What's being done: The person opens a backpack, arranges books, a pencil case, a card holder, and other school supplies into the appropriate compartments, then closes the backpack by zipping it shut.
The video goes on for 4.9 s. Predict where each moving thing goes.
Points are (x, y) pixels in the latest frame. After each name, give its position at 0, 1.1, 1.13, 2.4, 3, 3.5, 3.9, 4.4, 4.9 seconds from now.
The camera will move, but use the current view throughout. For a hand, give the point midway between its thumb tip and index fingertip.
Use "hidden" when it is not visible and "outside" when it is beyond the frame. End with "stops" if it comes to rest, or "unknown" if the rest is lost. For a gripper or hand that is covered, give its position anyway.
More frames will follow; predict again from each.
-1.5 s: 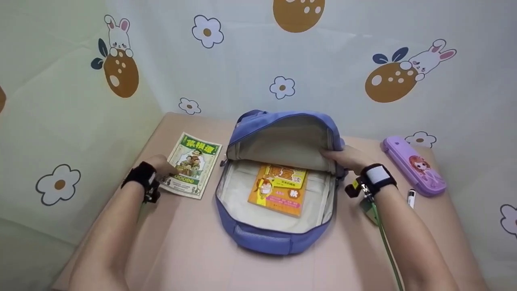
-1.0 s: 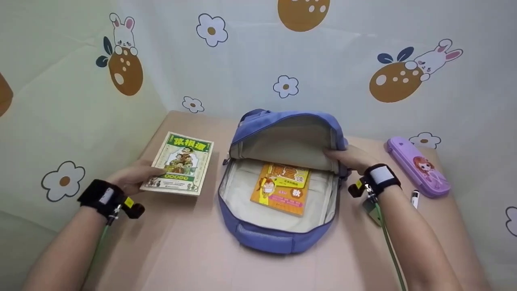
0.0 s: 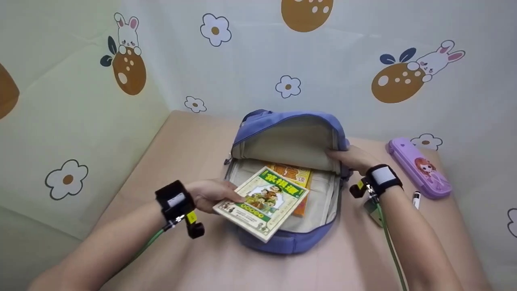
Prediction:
green and cream illustrated book: (263, 202) (285, 183) (285, 184) (280, 192) (280, 192) hidden hidden hidden hidden
left hand: (242, 204) (268, 185) (268, 185) (231, 154) (230, 166) (228, 180) (229, 186) stops
right hand: (324, 153) (325, 154) (325, 154) (331, 171) (340, 183) (339, 205) (336, 210) (333, 215) (331, 216)

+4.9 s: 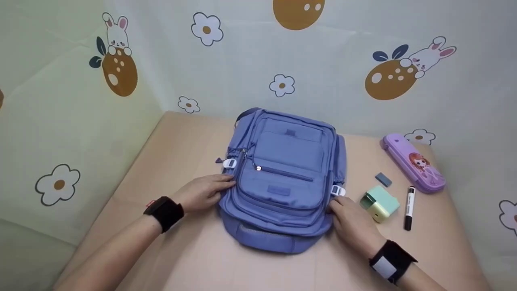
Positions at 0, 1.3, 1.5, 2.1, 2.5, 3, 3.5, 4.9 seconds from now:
left hand: (225, 189) (222, 163) (222, 163) (222, 162) (219, 169) (214, 183) (214, 183) (214, 213)
right hand: (327, 214) (251, 172) (245, 171) (235, 171) (235, 172) (235, 172) (238, 188) (251, 199)

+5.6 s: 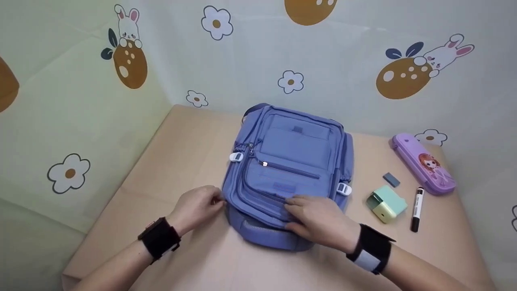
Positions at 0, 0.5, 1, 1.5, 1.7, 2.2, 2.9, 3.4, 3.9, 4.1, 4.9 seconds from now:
left hand: (219, 205) (220, 207) (237, 219) (258, 228) (256, 229) (256, 229) (283, 239) (288, 239) (276, 220) stops
right hand: (282, 218) (297, 222) (298, 218) (297, 221) (305, 225) (322, 229) (319, 224) (319, 225) (314, 234) (302, 242) (316, 236)

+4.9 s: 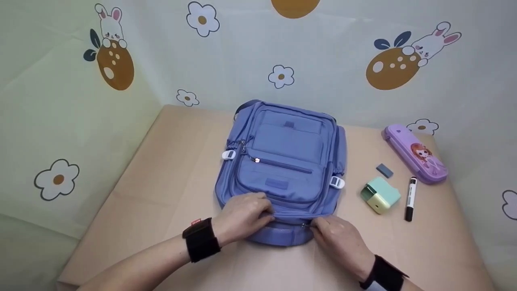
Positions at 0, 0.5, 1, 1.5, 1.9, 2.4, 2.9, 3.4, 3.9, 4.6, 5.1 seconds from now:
left hand: (270, 219) (270, 219) (301, 223) (312, 219) (307, 213) (307, 214) (309, 214) (307, 218) (248, 154) (234, 143) (233, 142)
right hand: (311, 230) (337, 217) (334, 219) (334, 218) (339, 203) (347, 173) (344, 173) (332, 176) (322, 154) (254, 141) (242, 142)

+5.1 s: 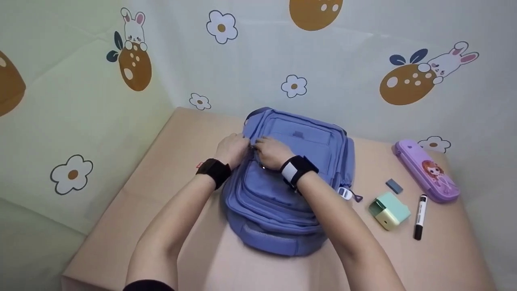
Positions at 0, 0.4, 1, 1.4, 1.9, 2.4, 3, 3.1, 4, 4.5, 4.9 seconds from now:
left hand: (243, 148) (241, 151) (235, 169) (234, 170) (235, 171) (229, 185) (227, 197) (227, 198) (227, 198) (237, 208) (258, 214)
right hand: (252, 149) (251, 151) (251, 151) (250, 156) (247, 171) (246, 172) (246, 171) (246, 172) (282, 224) (284, 218) (285, 218)

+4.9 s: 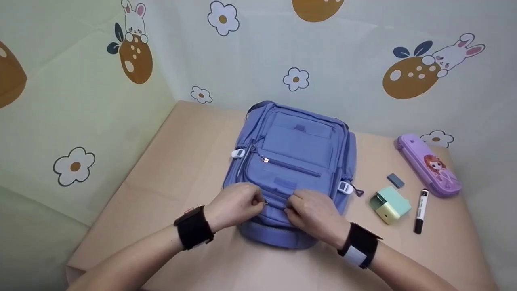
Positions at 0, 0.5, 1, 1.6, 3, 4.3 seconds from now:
left hand: (259, 206) (258, 206) (258, 205) (291, 216) (273, 204) (276, 209)
right hand: (286, 211) (314, 210) (315, 216) (316, 208) (304, 224) (332, 209)

